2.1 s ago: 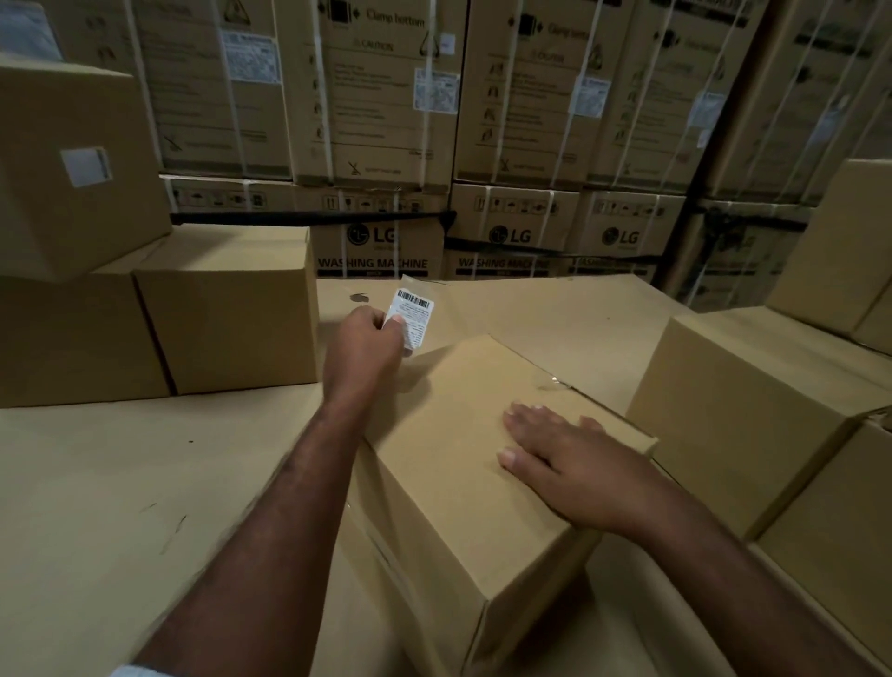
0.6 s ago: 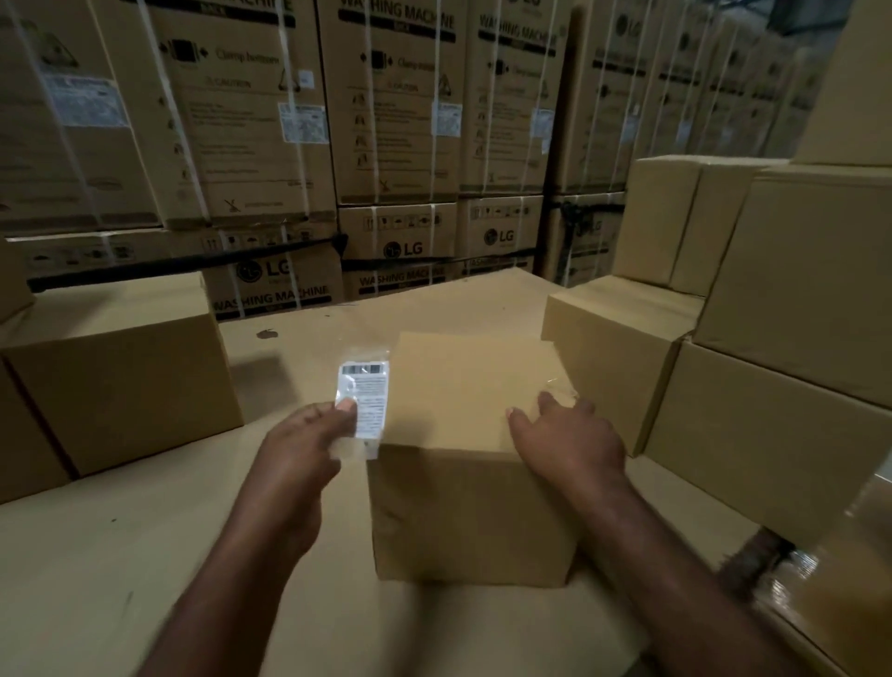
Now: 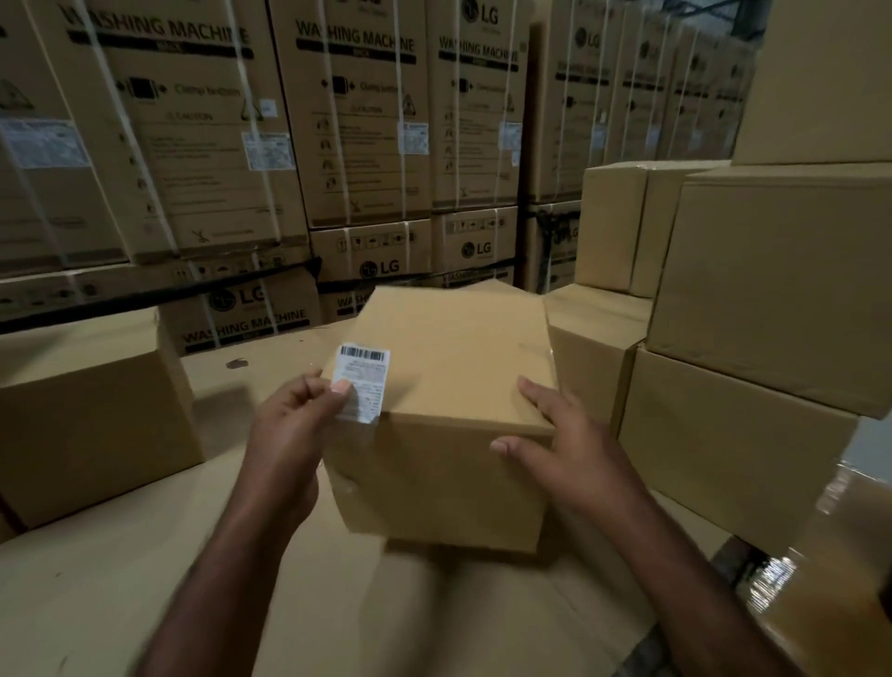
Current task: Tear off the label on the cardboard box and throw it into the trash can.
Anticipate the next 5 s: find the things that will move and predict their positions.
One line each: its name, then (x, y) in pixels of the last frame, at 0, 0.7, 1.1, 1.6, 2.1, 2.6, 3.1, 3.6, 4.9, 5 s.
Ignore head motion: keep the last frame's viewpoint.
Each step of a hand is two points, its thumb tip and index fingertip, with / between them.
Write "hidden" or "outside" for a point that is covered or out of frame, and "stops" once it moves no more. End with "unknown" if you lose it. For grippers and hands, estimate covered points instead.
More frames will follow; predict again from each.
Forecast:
plain cardboard box: (446, 412) (642, 230) (613, 242) (598, 241) (603, 240) outside stops
white barcode label: (360, 382) (475, 185) (486, 171) (577, 236) (595, 240) (694, 273) outside outside hidden hidden
left hand: (345, 386)/(344, 400) (469, 197)/(470, 199) (488, 186)/(496, 183) (570, 246)/(569, 246) (585, 247)/(586, 250) (681, 272)/(684, 278) outside outside outside outside
right hand: (494, 438)/(522, 370) (597, 243)/(620, 204) (595, 238)/(602, 189) (628, 223)/(641, 172) (636, 233)/(646, 165) (700, 251)/(711, 237) outside outside outside outside

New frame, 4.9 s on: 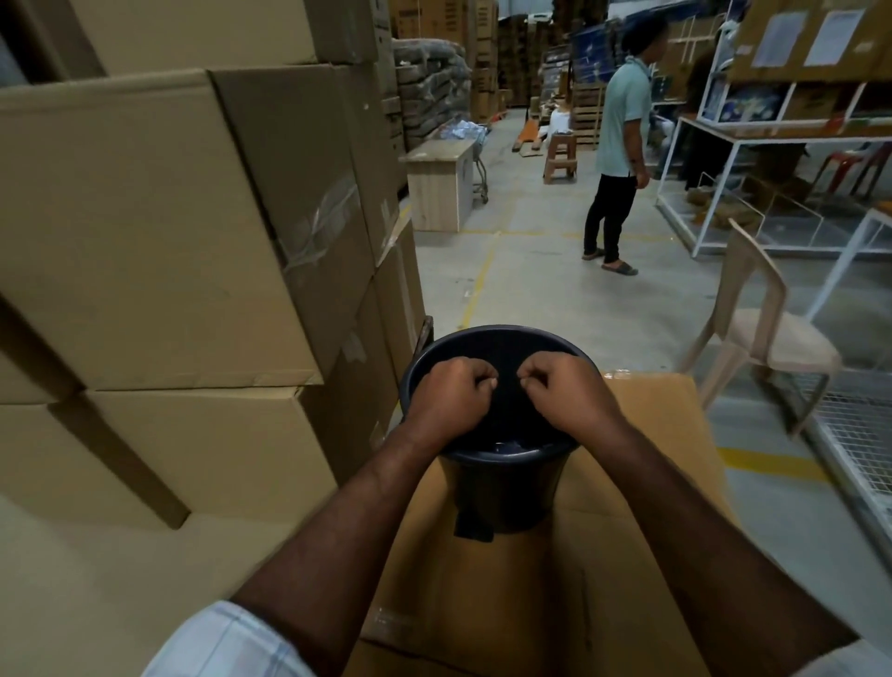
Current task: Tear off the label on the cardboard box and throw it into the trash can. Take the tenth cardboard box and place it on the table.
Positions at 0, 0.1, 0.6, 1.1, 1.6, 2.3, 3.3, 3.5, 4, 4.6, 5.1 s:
left hand: (490, 376)/(500, 379) (486, 375)/(494, 376) (181, 413)/(199, 391) unknown
right hand: (529, 376)/(517, 377) (517, 368)/(508, 370) (245, 252)/(230, 335) unknown

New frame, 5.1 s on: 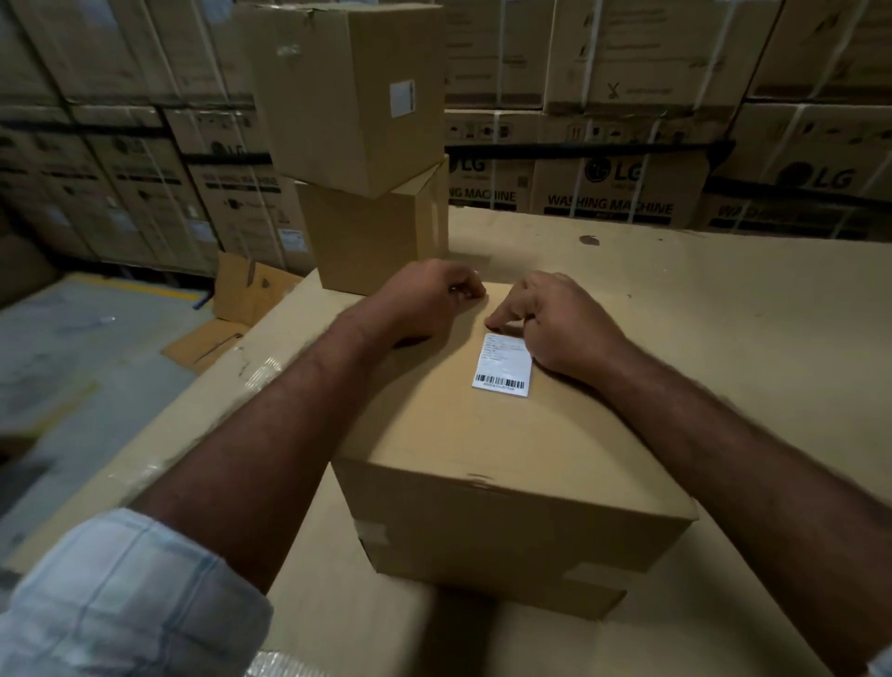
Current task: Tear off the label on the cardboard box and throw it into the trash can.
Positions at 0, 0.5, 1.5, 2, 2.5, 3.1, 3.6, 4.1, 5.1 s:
left hand: (465, 290)/(480, 289) (460, 295)/(476, 291) (455, 292)/(477, 291) (456, 294)/(479, 292) (459, 296)/(478, 294) (457, 296)/(479, 293) (470, 293)/(483, 296) (464, 299)/(482, 295) (489, 303)/(480, 331)
right hand: (536, 320)/(485, 318) (517, 318)/(480, 322) (528, 314)/(483, 313) (520, 322)/(491, 330) (519, 321)/(488, 321) (515, 321)/(483, 324) (500, 325)/(483, 327) (476, 309)/(485, 320) (524, 264)/(512, 287)

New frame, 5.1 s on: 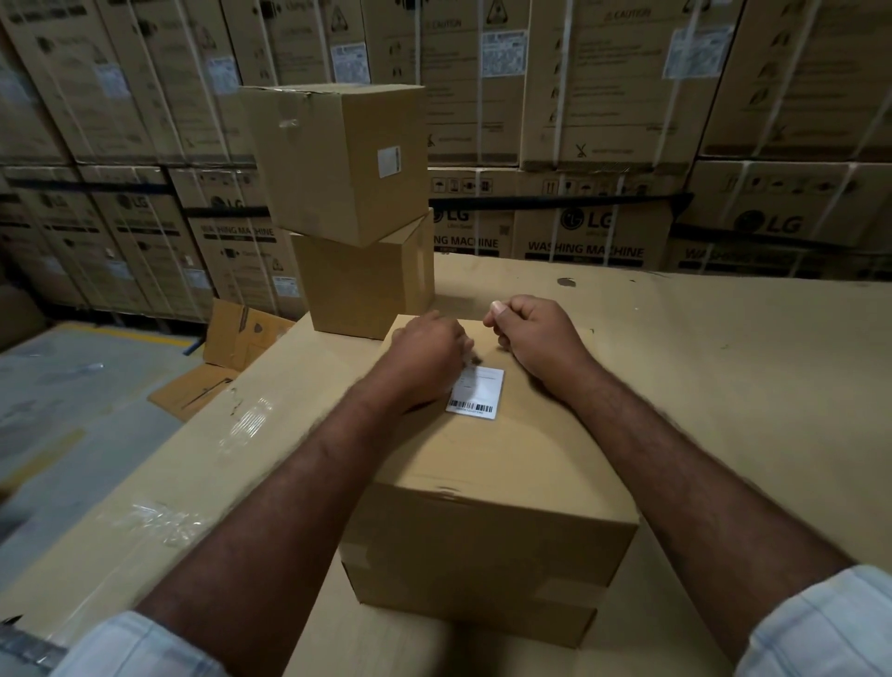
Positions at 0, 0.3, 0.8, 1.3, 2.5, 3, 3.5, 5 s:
plain cardboard box: (488, 477) (486, 478) (489, 478) (487, 480) (480, 490) (476, 487) (477, 482) (457, 467)
white barcode label: (475, 391) (475, 392) (478, 391) (472, 384) (475, 366) (446, 260) (427, 260) (460, 273)
left hand: (466, 339)/(458, 364) (476, 353)/(470, 327) (483, 353)/(483, 332) (454, 329)/(468, 326) (482, 375)/(482, 370) (446, 253)/(454, 278) (417, 246)/(439, 270) (457, 255)/(460, 278)
right hand: (495, 304)/(485, 324) (494, 303)/(483, 324) (496, 303)/(486, 321) (486, 347)/(476, 356) (518, 359)/(513, 368) (463, 437)/(497, 413) (459, 332)/(516, 321) (399, 407)/(443, 366)

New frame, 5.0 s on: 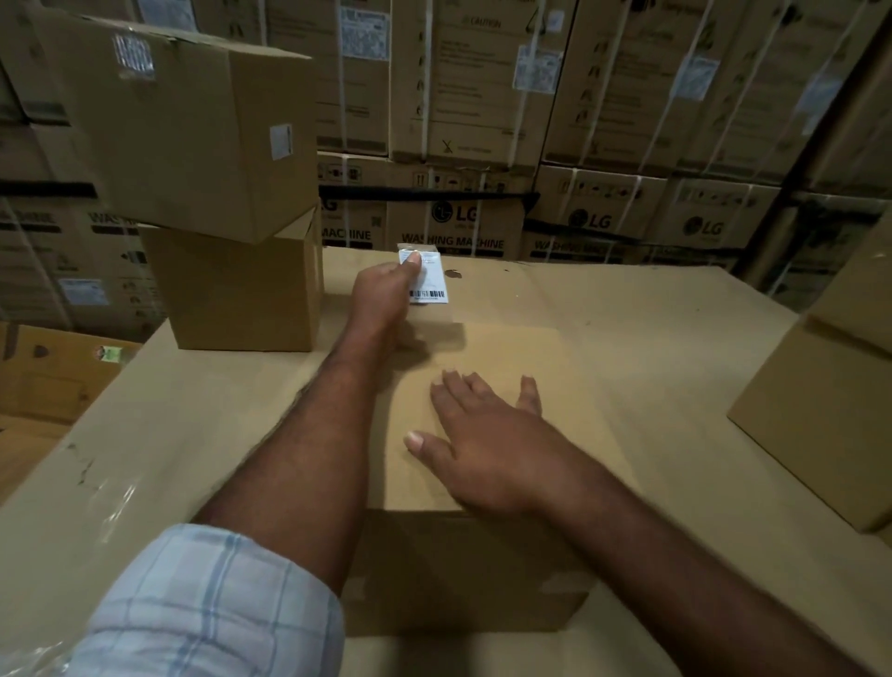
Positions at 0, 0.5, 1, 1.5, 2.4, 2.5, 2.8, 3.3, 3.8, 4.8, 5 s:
plain cardboard box: (481, 482) (471, 485) (478, 481) (509, 472) outside outside outside outside outside outside outside
white barcode label: (424, 275) (419, 274) (436, 278) (412, 325) outside hidden hidden hidden outside hidden outside
left hand: (418, 256)/(425, 281) (414, 257)/(421, 278) (431, 254)/(436, 278) (409, 303)/(412, 320) unknown
right hand: (412, 431)/(432, 377) (400, 369)/(423, 335) (411, 395)/(427, 354) (564, 391)/(623, 384) unknown

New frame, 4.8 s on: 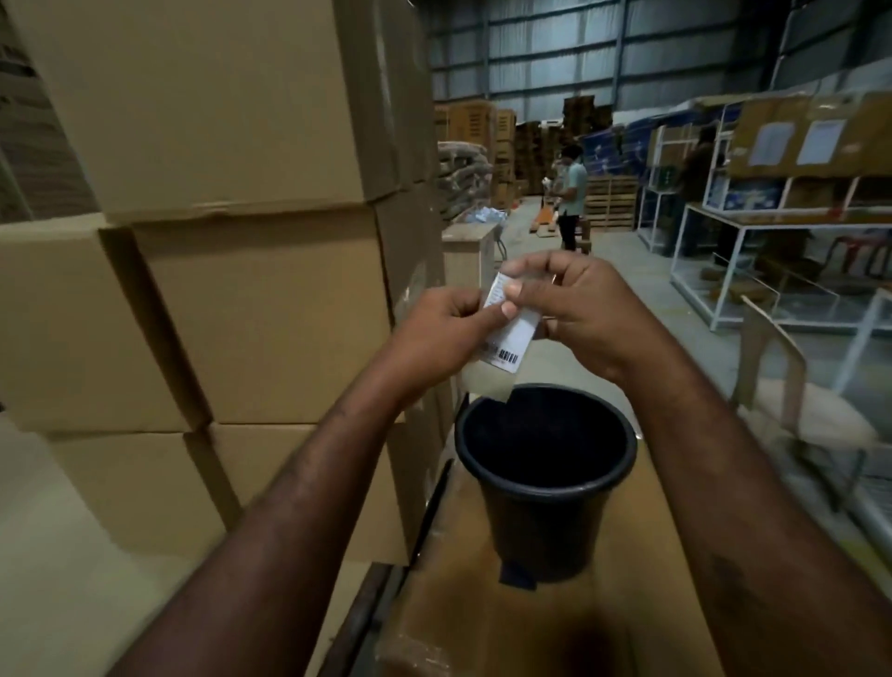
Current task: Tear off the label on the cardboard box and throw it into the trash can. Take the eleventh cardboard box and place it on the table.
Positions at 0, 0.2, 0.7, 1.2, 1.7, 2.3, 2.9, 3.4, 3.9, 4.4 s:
white barcode label: (509, 324) (548, 366) (555, 420) (557, 443) hidden hidden hidden hidden hidden hidden
left hand: (509, 306)/(499, 334) (541, 366)/(532, 378) (533, 419)/(534, 414) (530, 448)/(521, 423) (528, 444)/(523, 433) (379, 511)/(385, 513) unknown
right hand: (506, 288)/(505, 278) (561, 333)/(565, 329) (579, 410)/(575, 390) (573, 430)/(560, 414) (561, 424)/(562, 408) (424, 418)/(424, 454) unknown

